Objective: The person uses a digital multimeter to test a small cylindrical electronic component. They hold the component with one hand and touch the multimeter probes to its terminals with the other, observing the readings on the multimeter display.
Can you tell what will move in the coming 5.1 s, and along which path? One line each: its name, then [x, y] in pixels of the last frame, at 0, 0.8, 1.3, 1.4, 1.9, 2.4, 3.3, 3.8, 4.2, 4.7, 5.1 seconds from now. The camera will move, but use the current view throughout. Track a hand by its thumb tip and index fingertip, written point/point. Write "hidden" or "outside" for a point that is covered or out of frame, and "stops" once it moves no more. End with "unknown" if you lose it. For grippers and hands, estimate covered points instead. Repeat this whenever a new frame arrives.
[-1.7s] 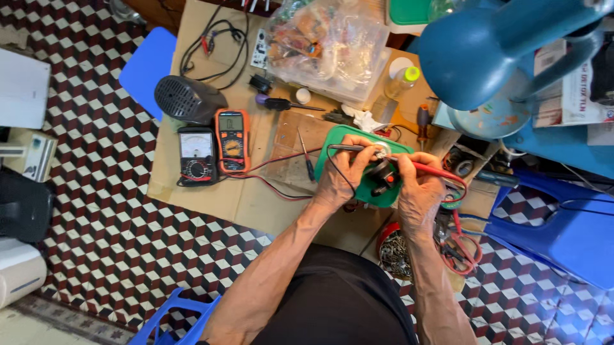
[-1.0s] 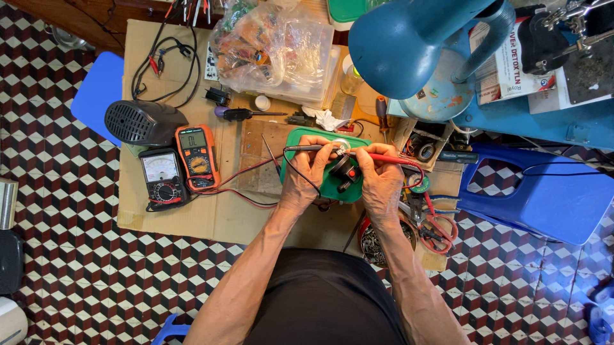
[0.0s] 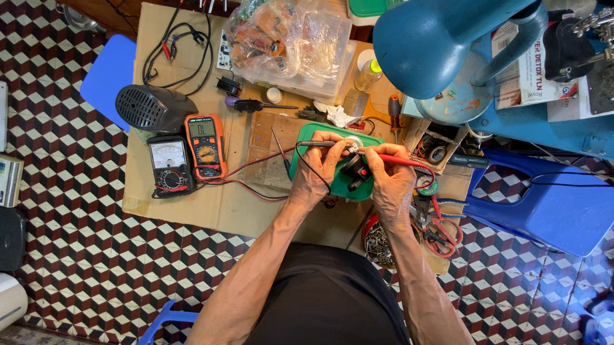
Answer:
red multimeter probe: [391, 158] [395, 158] [391, 156] [391, 155] [395, 156] [411, 189] [383, 175] [412, 203] [412, 156] [396, 149] [397, 150]
right hand: [370, 152]/[376, 151] [372, 152]/[380, 150] [370, 151]/[375, 149] [370, 150]/[376, 149] [375, 148]/[378, 148] [402, 178]/[398, 170] [365, 166]/[365, 175] [412, 176]/[391, 190] [395, 146]/[392, 142] [372, 148]/[378, 143] [374, 148]/[378, 143]

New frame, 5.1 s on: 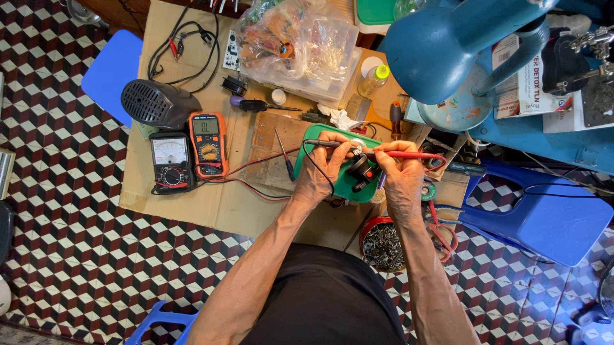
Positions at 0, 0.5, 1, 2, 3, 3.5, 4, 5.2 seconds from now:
red multimeter probe: [402, 154] [402, 155] [401, 155] [400, 154] [402, 152] [402, 153] [422, 180] [408, 188]
right hand: [380, 152]/[384, 147] [380, 152]/[385, 147] [378, 152]/[384, 147] [378, 152]/[383, 147] [382, 150]/[388, 145] [378, 151]/[383, 147] [402, 177]/[393, 169] [390, 184]/[383, 189]

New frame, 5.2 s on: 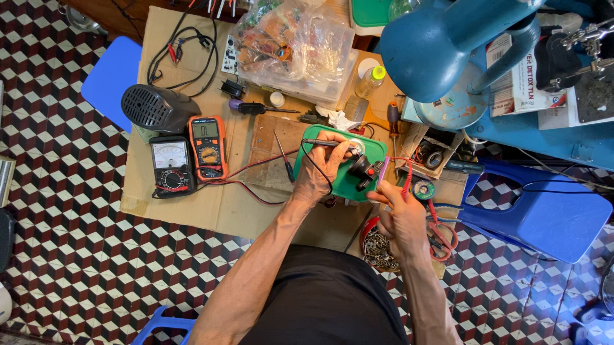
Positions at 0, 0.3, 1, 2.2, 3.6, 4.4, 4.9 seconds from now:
red multimeter probe: [406, 188] [420, 185] [398, 151] stops
right hand: [387, 184]/[380, 189] [442, 164]/[411, 173] [376, 151]/[382, 146] [373, 153]/[378, 147] [371, 152]/[376, 146] [370, 153]/[374, 148] [377, 148]/[382, 146]

